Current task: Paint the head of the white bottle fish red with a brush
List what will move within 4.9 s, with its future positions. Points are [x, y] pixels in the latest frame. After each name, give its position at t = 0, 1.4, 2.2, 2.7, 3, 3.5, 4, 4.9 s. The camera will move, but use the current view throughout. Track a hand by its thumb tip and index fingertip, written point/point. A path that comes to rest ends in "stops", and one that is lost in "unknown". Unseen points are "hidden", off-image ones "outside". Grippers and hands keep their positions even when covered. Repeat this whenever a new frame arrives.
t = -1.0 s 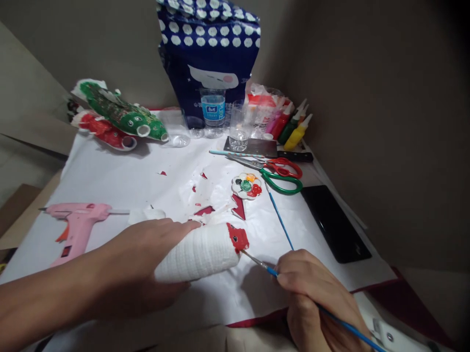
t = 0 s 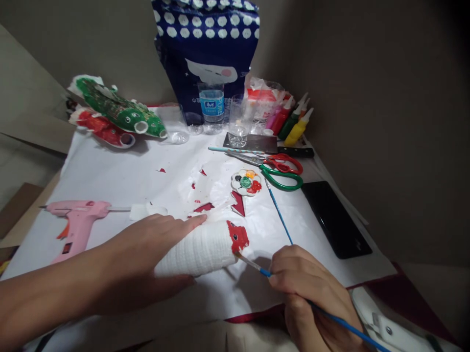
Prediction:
blue paintbrush with red-tipped bristles: [297, 291] [319, 292] [333, 279] [288, 205] [296, 206] [308, 296] [302, 302] [307, 302]
right hand: [289, 291]/[273, 290] [291, 276]/[275, 280] [294, 255]/[282, 258] [273, 201]/[266, 198] [277, 200]/[271, 198] [294, 286]/[282, 284] [287, 288]/[271, 286] [289, 287]/[274, 285]

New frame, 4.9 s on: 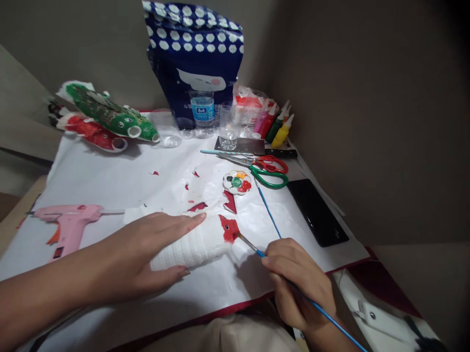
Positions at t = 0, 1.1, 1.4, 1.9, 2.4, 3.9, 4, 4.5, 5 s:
blue paintbrush with red-tipped bristles: [289, 280] [288, 284] [285, 283] [286, 284] [284, 285] [278, 195] [278, 195] [317, 238] [293, 262]
left hand: [181, 262]/[206, 218] [179, 261]/[202, 210] [179, 259]/[198, 208] [178, 259]/[197, 208] [179, 255]/[197, 208] [180, 259]/[200, 209] [180, 259]/[199, 208] [180, 260]/[201, 209] [180, 263]/[200, 214]
right hand: [275, 271]/[261, 267] [273, 273]/[258, 272] [272, 276]/[256, 271] [272, 275]/[256, 268] [271, 274]/[255, 268] [259, 192]/[255, 193] [258, 191]/[255, 193] [285, 223]/[274, 223] [263, 253]/[249, 252]

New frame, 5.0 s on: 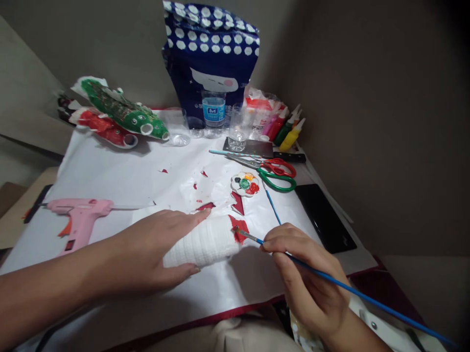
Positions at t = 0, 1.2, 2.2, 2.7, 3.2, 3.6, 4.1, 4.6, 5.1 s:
blue paintbrush with red-tipped bristles: [308, 267] [314, 252] [315, 264] [319, 273] [312, 280] [318, 208] [289, 196] [325, 276] [317, 286]
left hand: [189, 262]/[210, 213] [189, 265]/[210, 215] [191, 266]/[219, 221] [192, 265]/[219, 222] [192, 266]/[219, 221] [191, 267]/[218, 221] [190, 268]/[218, 228] [190, 267]/[220, 237] [190, 263]/[221, 234]
right hand: [275, 256]/[264, 254] [274, 241]/[270, 239] [274, 251]/[269, 255] [277, 256]/[271, 268] [277, 264]/[269, 272] [285, 202]/[280, 202] [268, 192]/[266, 192] [289, 256]/[282, 253] [284, 269]/[274, 277]

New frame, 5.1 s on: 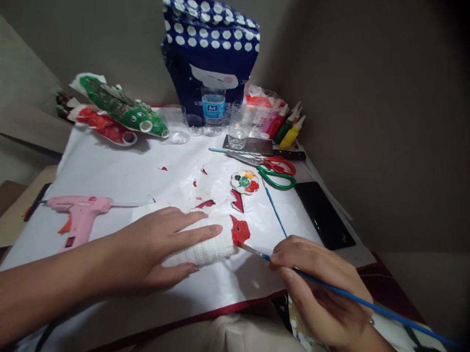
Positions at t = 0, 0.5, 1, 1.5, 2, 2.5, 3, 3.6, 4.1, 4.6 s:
blue paintbrush with red-tipped bristles: [316, 281] [313, 268] [317, 269] [314, 273] [310, 280] [314, 280] [314, 273] [343, 226] [291, 191] [322, 227]
right hand: [283, 264]/[273, 272] [279, 255]/[271, 261] [276, 254]/[269, 258] [283, 261]/[272, 266] [280, 268]/[265, 271] [284, 266]/[272, 273] [286, 264]/[275, 270] [297, 216]/[292, 217] [270, 188]/[268, 188] [288, 217]/[283, 216]

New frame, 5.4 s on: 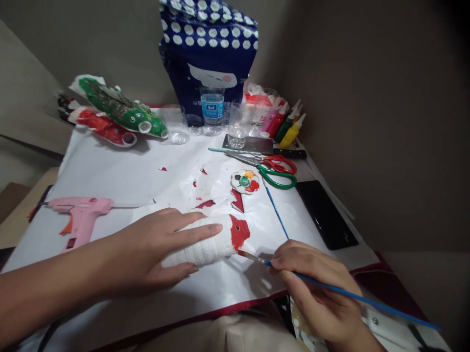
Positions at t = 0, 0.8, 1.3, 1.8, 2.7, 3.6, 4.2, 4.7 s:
blue paintbrush with red-tipped bristles: [316, 282] hidden hidden [289, 267] [316, 275] [317, 281] [322, 262] [329, 262]
left hand: [189, 260]/[221, 229] [189, 269]/[220, 235] [191, 271]/[220, 234] [189, 268]/[220, 232] [187, 258]/[221, 228] stops

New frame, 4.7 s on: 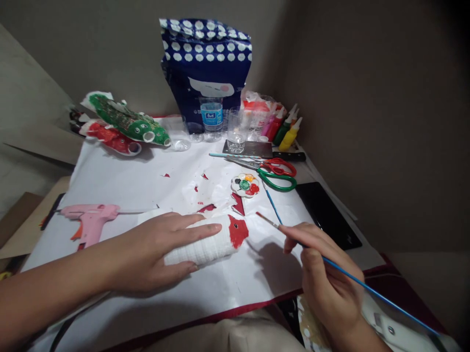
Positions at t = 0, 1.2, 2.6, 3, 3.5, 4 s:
blue paintbrush with red-tipped bristles: [327, 262] [308, 285] [292, 294] [303, 290] [300, 295] [304, 285]
right hand: [298, 249]/[281, 233] [285, 271]/[267, 270] [279, 286]/[259, 285] [286, 280]/[267, 279] [285, 283]/[265, 285] [286, 272]/[269, 270]

